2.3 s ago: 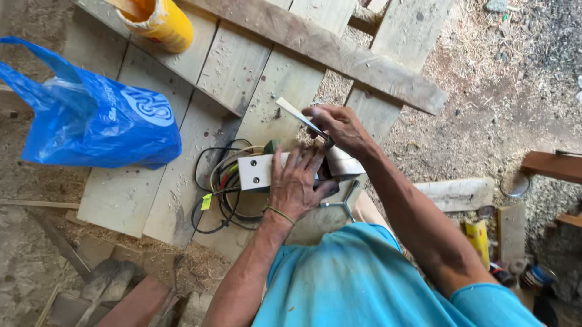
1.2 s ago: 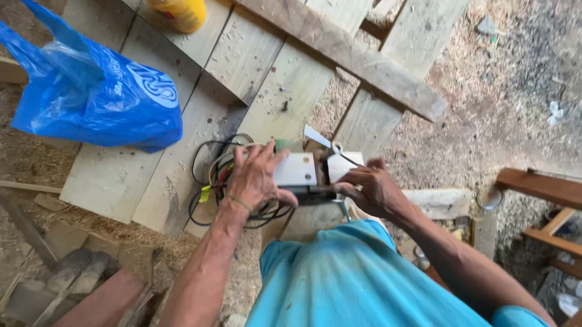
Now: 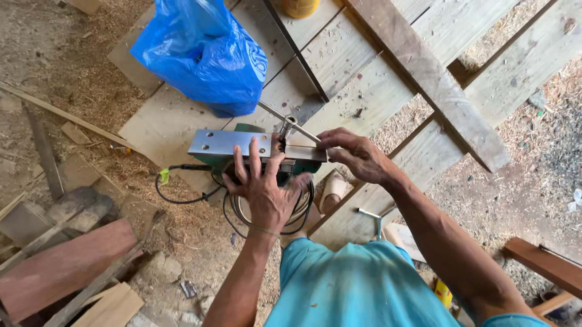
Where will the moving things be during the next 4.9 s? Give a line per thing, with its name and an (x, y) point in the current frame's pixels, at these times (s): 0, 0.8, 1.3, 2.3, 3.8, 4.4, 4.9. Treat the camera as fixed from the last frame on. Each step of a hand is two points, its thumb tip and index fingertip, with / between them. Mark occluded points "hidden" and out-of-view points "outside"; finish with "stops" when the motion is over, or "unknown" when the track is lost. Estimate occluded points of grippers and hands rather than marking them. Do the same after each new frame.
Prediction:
green electric planer with metal sole: (259, 150) (276, 147) (266, 145) (269, 167) (258, 172) (273, 174) (271, 176)
T-handle socket wrench: (290, 123) (294, 117) (301, 156) (311, 186) (300, 174) (296, 163) (304, 176)
left hand: (312, 171)/(285, 150) (288, 202)/(280, 180) (285, 199)/(277, 177) (276, 189)/(271, 182) (273, 204)/(272, 171) (284, 184)/(289, 163) (285, 192)/(286, 172)
right hand: (331, 150)/(319, 141) (287, 119)/(291, 103) (304, 175)/(309, 157) (314, 224)/(315, 220) (287, 227)/(283, 224) (310, 181)/(314, 157) (300, 186)/(306, 177)

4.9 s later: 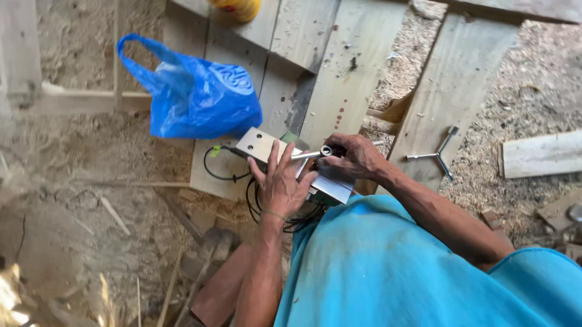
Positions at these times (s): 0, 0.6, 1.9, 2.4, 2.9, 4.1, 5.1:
T-handle socket wrench: (326, 151) (325, 154) (447, 146) (411, 146) (413, 160) (416, 162) (410, 170)
left hand: (313, 174)/(307, 157) (307, 179)/(305, 160) (326, 162)/(316, 157) (317, 161)/(313, 161) (324, 162)/(306, 158) (317, 160)/(300, 158) (319, 158)/(311, 151)
right hand: (326, 161)/(331, 150) (317, 159)/(329, 158) (446, 131)/(442, 139) (417, 137)/(408, 144) (415, 157)/(404, 160) (417, 161)/(407, 159) (409, 171)/(397, 170)

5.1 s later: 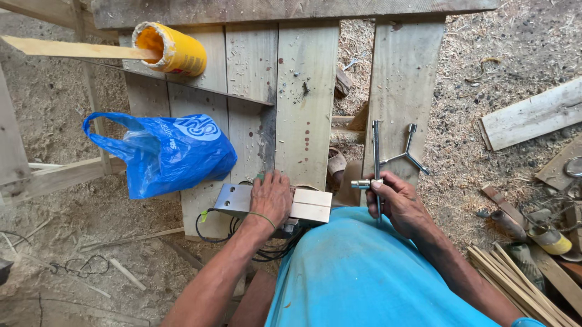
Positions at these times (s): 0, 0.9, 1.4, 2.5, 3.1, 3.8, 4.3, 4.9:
green electric planer with metal sole: (273, 204) (262, 213) (245, 215) (234, 215) (237, 223) (234, 220) (236, 215) (253, 207)
T-handle socket wrench: (376, 182) (298, 190) (283, 202) (288, 204) (306, 206) (294, 189) (252, 202) (256, 155)
left hand: (291, 186)/(284, 180) (279, 247)/(270, 237) (269, 244)/(266, 239) (256, 247)/(240, 237) (259, 275)/(240, 243) (256, 246)/(246, 219) (258, 242)/(242, 215) (270, 237)/(254, 209)
right hand: (375, 183)/(365, 184) (293, 201)/(301, 204) (265, 212)/(278, 216) (279, 216)/(276, 207) (293, 198)/(304, 214) (285, 181)/(280, 168) (240, 216)/(232, 210) (275, 196)/(280, 193)

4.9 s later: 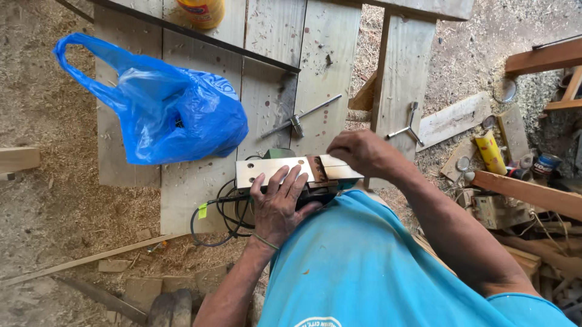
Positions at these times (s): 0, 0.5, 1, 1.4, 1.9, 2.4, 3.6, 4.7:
T-handle socket wrench: (296, 120) (296, 120) (313, 116) (338, 165) (341, 170) (340, 172) (334, 164) (331, 151)
left hand: (318, 206)/(303, 173) (317, 208)/(316, 176) (324, 203)/(317, 182) (325, 206)/(318, 193) (326, 211)/(320, 197) (327, 208)/(320, 193) (339, 177)/(327, 171) (329, 204)/(322, 190)
right hand: (333, 156)/(331, 155) (313, 149)/(315, 147) (307, 129)/(315, 128) (327, 161)/(337, 171) (330, 167)/(337, 178) (344, 178)/(322, 176) (377, 194)/(366, 186) (337, 146)/(338, 152)

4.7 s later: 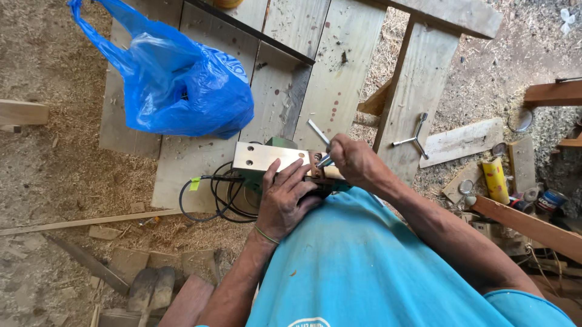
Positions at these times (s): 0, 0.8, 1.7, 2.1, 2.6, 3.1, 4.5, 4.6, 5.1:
green electric planer with metal sole: (291, 164) (288, 161) (294, 163) (290, 164) (292, 166) (295, 161) (310, 176) (312, 186) (304, 170)
T-handle socket wrench: (329, 148) (314, 164) (325, 156) (321, 160) (295, 148) (330, 151) (315, 149) (324, 179) (317, 149)
left hand: (320, 200)/(315, 185) (315, 196)/(312, 185) (325, 177)/(320, 167) (320, 174)/(314, 162) (327, 174)/(321, 161) (326, 168)/(321, 158) (341, 180)/(330, 171) (337, 176)/(329, 168) (332, 173)/(322, 162)
right hand: (336, 144)/(336, 150) (321, 164)/(318, 164) (290, 133)/(285, 126) (359, 217)/(355, 213) (284, 142)/(278, 135) (313, 114)/(327, 135) (329, 125)/(306, 147) (352, 158)/(313, 166) (339, 184)/(336, 157)

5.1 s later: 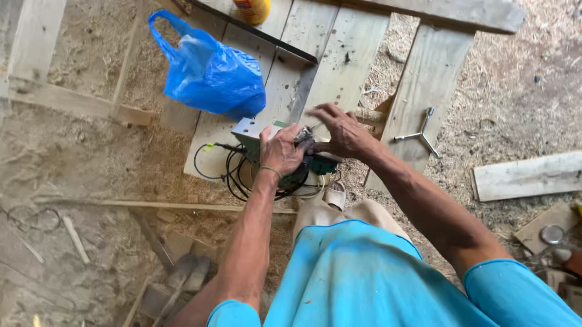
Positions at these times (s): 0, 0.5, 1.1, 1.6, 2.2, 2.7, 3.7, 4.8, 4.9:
green electric planer with metal sole: (285, 145) (279, 142) (275, 144) (277, 144) (278, 144) (284, 137) (293, 156) (301, 142) (298, 142)
T-handle socket wrench: (306, 134) (294, 116) (298, 128) stops
left hand: (309, 149)/(305, 142) (292, 145)/(294, 143) (296, 149)/(294, 147) (295, 146)/(298, 136) (291, 147)/(293, 138) (301, 145)/(303, 130) (291, 152)/(292, 147) (311, 150)/(312, 136) (309, 150)/(310, 138)
right hand: (309, 155)/(312, 134) (304, 116)/(302, 116) (351, 157)/(348, 157) (385, 144)/(382, 142) (340, 124)/(337, 125) (411, 112)/(410, 109) (394, 178)/(396, 180) (410, 195)/(406, 193) (412, 191)/(409, 188)

